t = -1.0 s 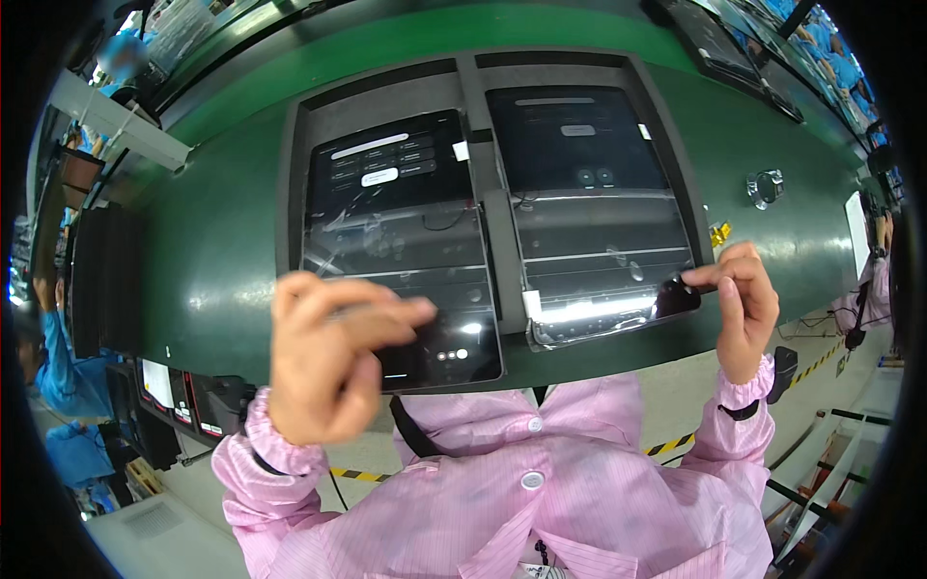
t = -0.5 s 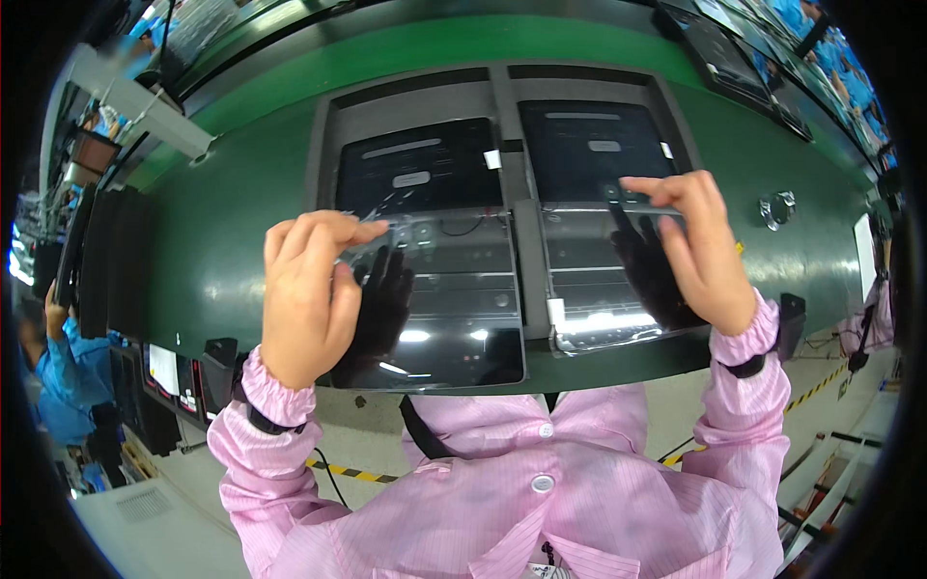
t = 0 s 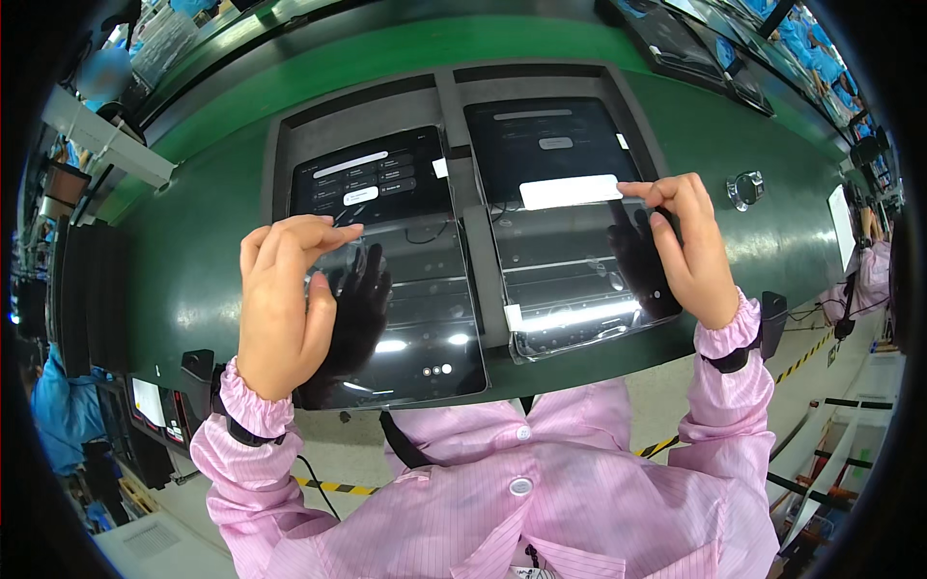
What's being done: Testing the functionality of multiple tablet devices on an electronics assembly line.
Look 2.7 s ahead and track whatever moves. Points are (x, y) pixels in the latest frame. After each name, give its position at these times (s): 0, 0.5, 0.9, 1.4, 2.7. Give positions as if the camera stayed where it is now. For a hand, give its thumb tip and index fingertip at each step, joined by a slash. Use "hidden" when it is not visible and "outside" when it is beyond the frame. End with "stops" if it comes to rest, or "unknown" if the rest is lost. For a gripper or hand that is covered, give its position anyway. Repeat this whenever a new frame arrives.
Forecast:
dark gray foam tray: (466, 203) (466, 203) (466, 203) (466, 203) (398, 162)
black tablet with protective film: (384, 261) (384, 261) (384, 261) (384, 261) (318, 172)
black tablet with protective film: (571, 217) (571, 217) (571, 217) (571, 217) (505, 154)
left hand: (303, 282)/(331, 235) (351, 290)/(400, 246) (328, 328)/(323, 248) (402, 406)/(283, 281) (430, 294)/(449, 227)
right hand: (664, 221)/(654, 201) (729, 214)/(732, 201) (744, 199)/(763, 173) (733, 201)/(766, 171) (716, 217)/(722, 192)

